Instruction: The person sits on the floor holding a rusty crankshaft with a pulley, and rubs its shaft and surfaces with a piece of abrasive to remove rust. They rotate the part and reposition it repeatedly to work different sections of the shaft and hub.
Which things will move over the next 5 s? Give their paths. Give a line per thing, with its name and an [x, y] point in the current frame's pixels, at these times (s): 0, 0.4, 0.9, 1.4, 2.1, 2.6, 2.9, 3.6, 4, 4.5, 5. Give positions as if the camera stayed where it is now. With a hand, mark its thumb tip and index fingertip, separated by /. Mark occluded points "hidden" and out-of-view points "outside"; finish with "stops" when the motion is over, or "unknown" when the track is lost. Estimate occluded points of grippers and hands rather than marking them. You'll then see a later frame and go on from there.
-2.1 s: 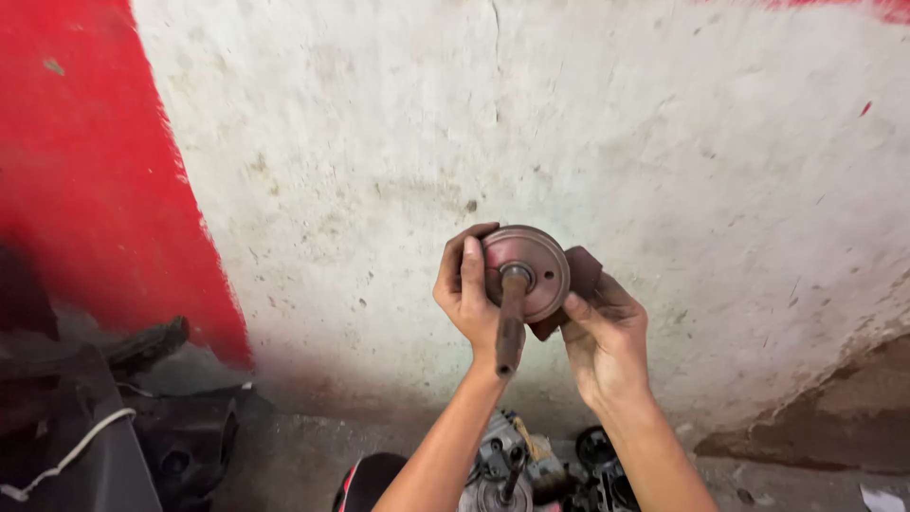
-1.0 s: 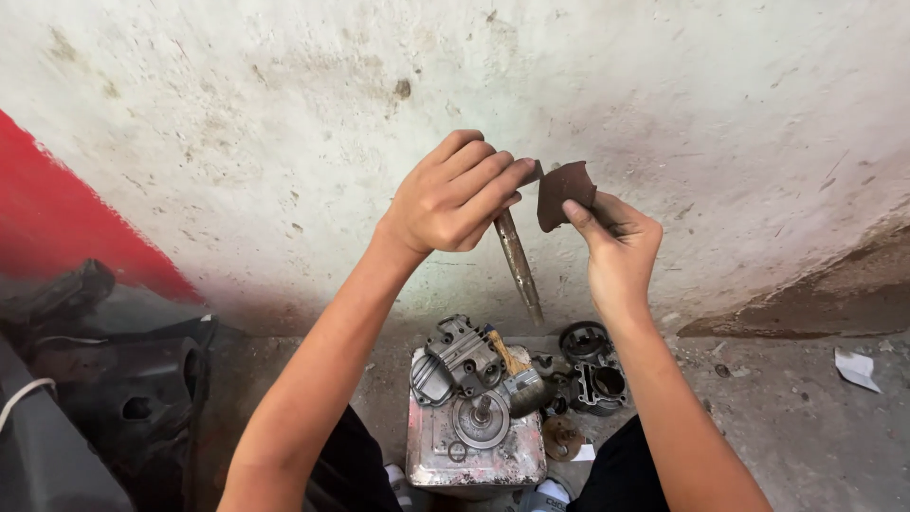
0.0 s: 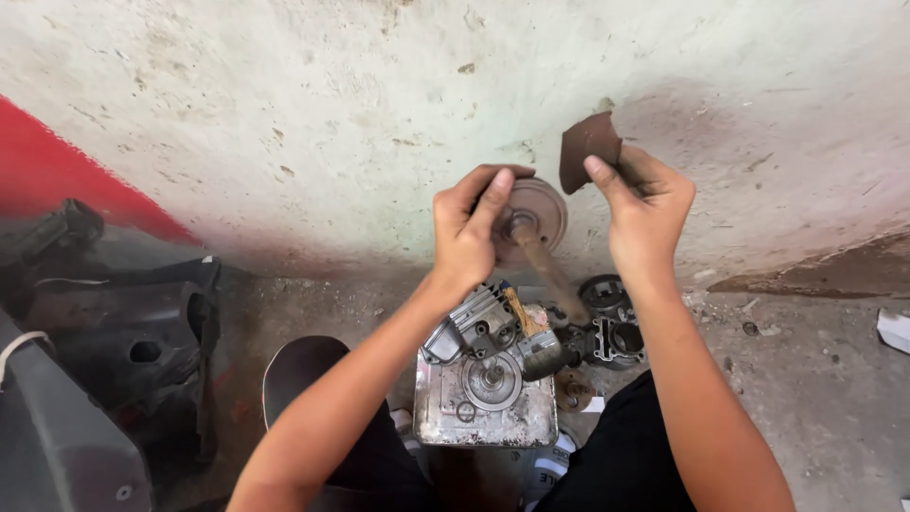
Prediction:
rusty crankshaft with round disc: [523, 229] [471, 232] [456, 226] [451, 226] [449, 214] [452, 213] [469, 207] [511, 212] [499, 203] [478, 184] [477, 187]
piece of brown sandpaper: [587, 149] [527, 197] [512, 222] [506, 214] [500, 219] [503, 223] [512, 222] [541, 181] [541, 186] [529, 192] [553, 187]
left hand: [508, 174]/[526, 176] [439, 181]/[465, 185] [392, 189]/[433, 180] [375, 212]/[425, 176] [372, 189]/[432, 173] [374, 185]/[441, 170] [398, 188]/[444, 164] [529, 253]/[476, 169] [523, 243]/[466, 166] [486, 213]/[474, 178] [438, 210]/[494, 193]
right hand: [590, 164]/[599, 147] [529, 217]/[531, 203] [498, 252]/[501, 229] [489, 245]/[488, 224] [486, 238]/[486, 223] [492, 236]/[493, 220] [512, 222]/[501, 213] [553, 202]/[544, 201] [559, 194]/[544, 186] [537, 199]/[526, 190] [561, 188]/[565, 181]

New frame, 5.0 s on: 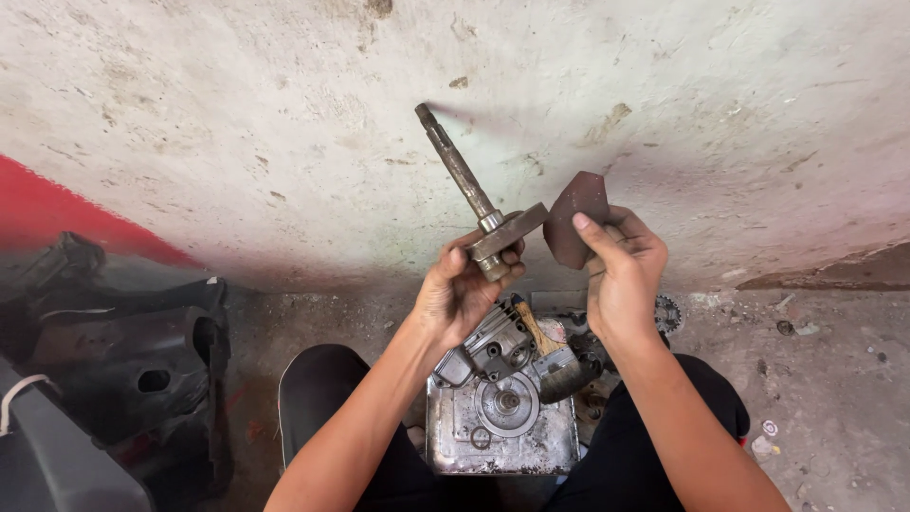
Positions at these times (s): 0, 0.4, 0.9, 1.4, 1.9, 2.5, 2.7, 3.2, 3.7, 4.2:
rusty crankshaft with round disc: [493, 223] [492, 224] [495, 225] [508, 236] [541, 270] [546, 289] [546, 293] [527, 286] [525, 300] [515, 289]
piece of brown sandpaper: [574, 218] [560, 228] [556, 232] [550, 209] [548, 215] [572, 227] [572, 228] [559, 253] [550, 256] [539, 234]
left hand: [453, 254]/[511, 225] [453, 248]/[505, 232] [460, 247]/[510, 229] [506, 296]/[501, 209] [548, 328]/[505, 210] [560, 336]/[510, 232] [556, 334]/[518, 237] [556, 332]/[505, 225] [550, 344]/[506, 238] [539, 331]/[490, 231]
right hand: [584, 219]/[587, 211] [565, 230]/[569, 219] [559, 235]/[564, 224] [556, 256]/[555, 237] [552, 263]/[558, 239] [572, 260]/[577, 236] [574, 263]/[578, 239] [569, 276]/[566, 258] [580, 314]/[549, 280] [551, 327]/[526, 259]

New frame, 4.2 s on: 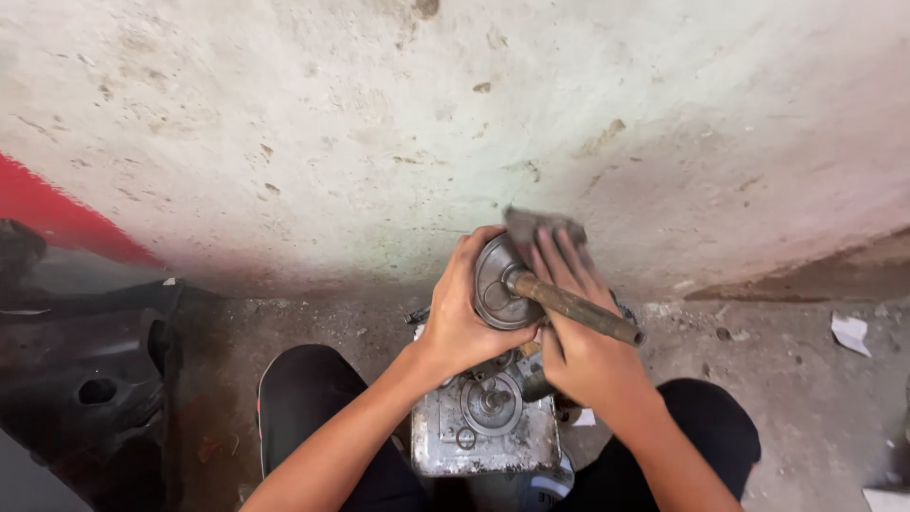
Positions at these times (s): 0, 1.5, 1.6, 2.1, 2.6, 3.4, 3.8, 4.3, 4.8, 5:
rusty crankshaft with round disc: [518, 282] [476, 289] [482, 291] [484, 281] [495, 335] [537, 356] [503, 349] [489, 291] [480, 281] [476, 280]
piece of brown sandpaper: [540, 230] [576, 274] [557, 280] [549, 280] [565, 281] [575, 276] [572, 277] stops
left hand: [538, 323]/[496, 225] [511, 332]/[455, 246] [516, 334]/[463, 247] [504, 326]/[489, 262] [471, 400]/[529, 298] [535, 364]/[526, 320] [534, 374]/[471, 290] [516, 338]/[491, 266] [517, 318]/[457, 241] [515, 313]/[446, 235]
right hand: [549, 319]/[529, 253] [595, 295]/[604, 285] [575, 305]/[582, 296] [567, 298]/[576, 286] [583, 294]/[587, 283] [596, 284]/[599, 272] [593, 287]/[599, 272] [591, 287]/[598, 272] stops

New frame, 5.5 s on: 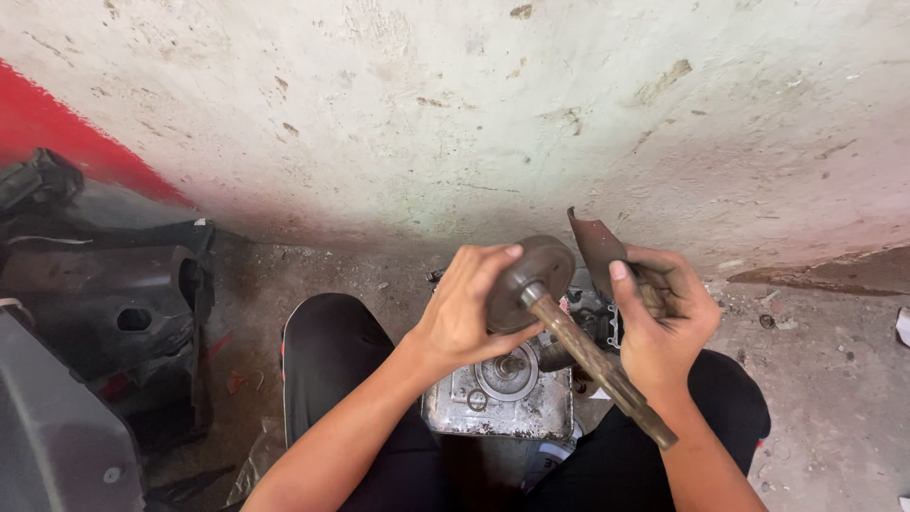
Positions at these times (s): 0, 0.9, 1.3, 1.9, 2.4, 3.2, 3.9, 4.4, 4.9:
rusty crankshaft with round disc: [533, 293] [507, 254] [503, 248] [511, 263] [514, 266] [526, 264] [546, 283] [560, 291] [569, 286]
piece of brown sandpaper: [599, 253] [599, 256] [600, 257] [551, 251] [538, 222] [583, 240] [690, 243] [604, 271] [622, 273]
left hand: [550, 319]/[512, 249] [545, 297]/[473, 201] [543, 290]/[471, 194] [551, 307]/[490, 205] [543, 311]/[490, 207] [550, 324]/[518, 212] [553, 327]/[525, 227] [549, 336]/[540, 239] [578, 306]/[548, 224]
right hand: [617, 265]/[627, 255] [614, 269]/[624, 257] [615, 270]/[623, 257] [569, 290]/[568, 266] [568, 289]/[539, 238] [578, 304]/[582, 256] [696, 268]/[702, 251] [609, 300]/[614, 284] [638, 294]/[627, 294]

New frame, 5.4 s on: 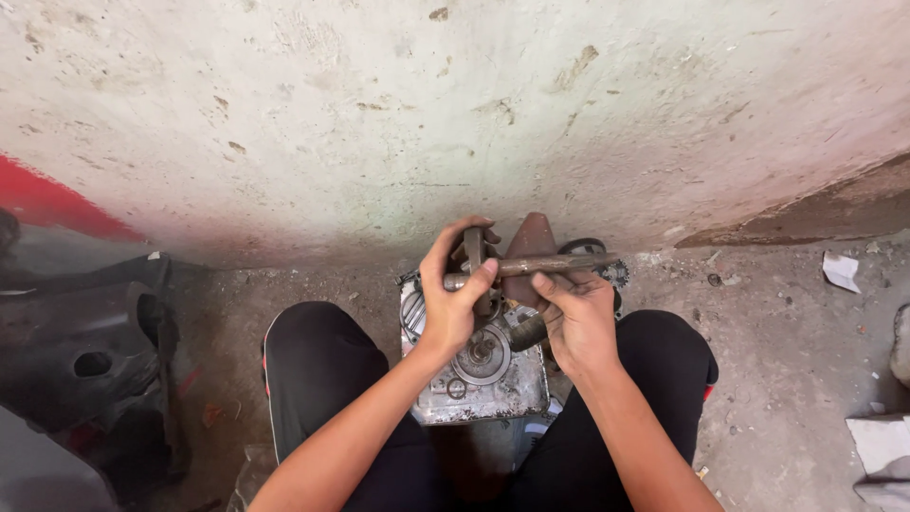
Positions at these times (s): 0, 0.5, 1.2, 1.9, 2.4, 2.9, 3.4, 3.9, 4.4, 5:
rusty crankshaft with round disc: [503, 267] [451, 246] [464, 263] [455, 259] [463, 257] [463, 261] [454, 252] [484, 261] [499, 271] [496, 267]
piece of brown sandpaper: [530, 250] [580, 288] [494, 250] [477, 268] [487, 250] [519, 246] [538, 285] [541, 271] [534, 280] [554, 273]
left hand: [494, 263]/[487, 224] [436, 235]/[433, 209] [452, 243]/[453, 215] [442, 239]/[444, 217] [450, 244]/[453, 221] [453, 242]/[451, 221] [435, 231]/[434, 211] [468, 243]/[470, 222] [491, 258]/[490, 231] [483, 251]/[487, 225]
right hand: [541, 275]/[536, 265] [575, 288]/[589, 267] [496, 301]/[494, 253] [499, 306]/[497, 258] [508, 307]/[515, 261] [526, 291]/[534, 242] [547, 296]/[551, 288] [580, 284]/[527, 255] [543, 297]/[529, 250] [587, 300]/[547, 239]

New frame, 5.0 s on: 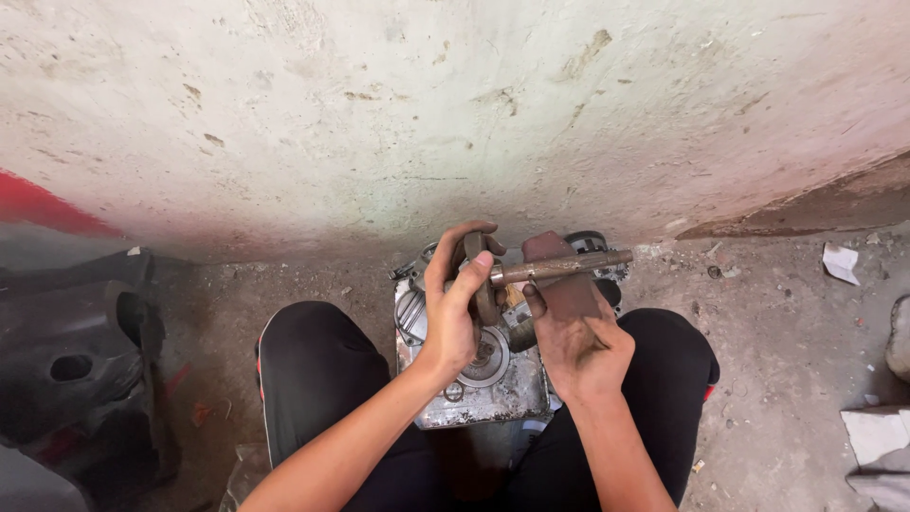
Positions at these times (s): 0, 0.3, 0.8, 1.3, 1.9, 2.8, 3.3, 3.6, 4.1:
rusty crankshaft with round disc: [499, 274] [497, 275] [509, 275] [515, 284] [510, 296] [487, 289] [482, 288] [484, 286] [489, 292]
piece of brown sandpaper: [560, 282] [567, 281] [577, 279] [590, 289] [561, 306] [535, 277] [515, 269] [546, 261] [532, 274]
left hand: [485, 257]/[490, 229] [481, 257]/[489, 230] [500, 263]/[496, 233] [500, 258]/[507, 241] [491, 265]/[507, 251] [452, 254]/[487, 253] [449, 253]/[482, 255] [449, 254]/[480, 250] [459, 259]/[480, 246]
right hand: [596, 313]/[554, 245] [600, 311]/[566, 242] [630, 311]/[570, 234] [606, 310]/[587, 256] [562, 319]/[564, 280] [515, 280]/[570, 216] [508, 284]/[547, 231] [534, 275]/[546, 253] [534, 283]/[550, 258]

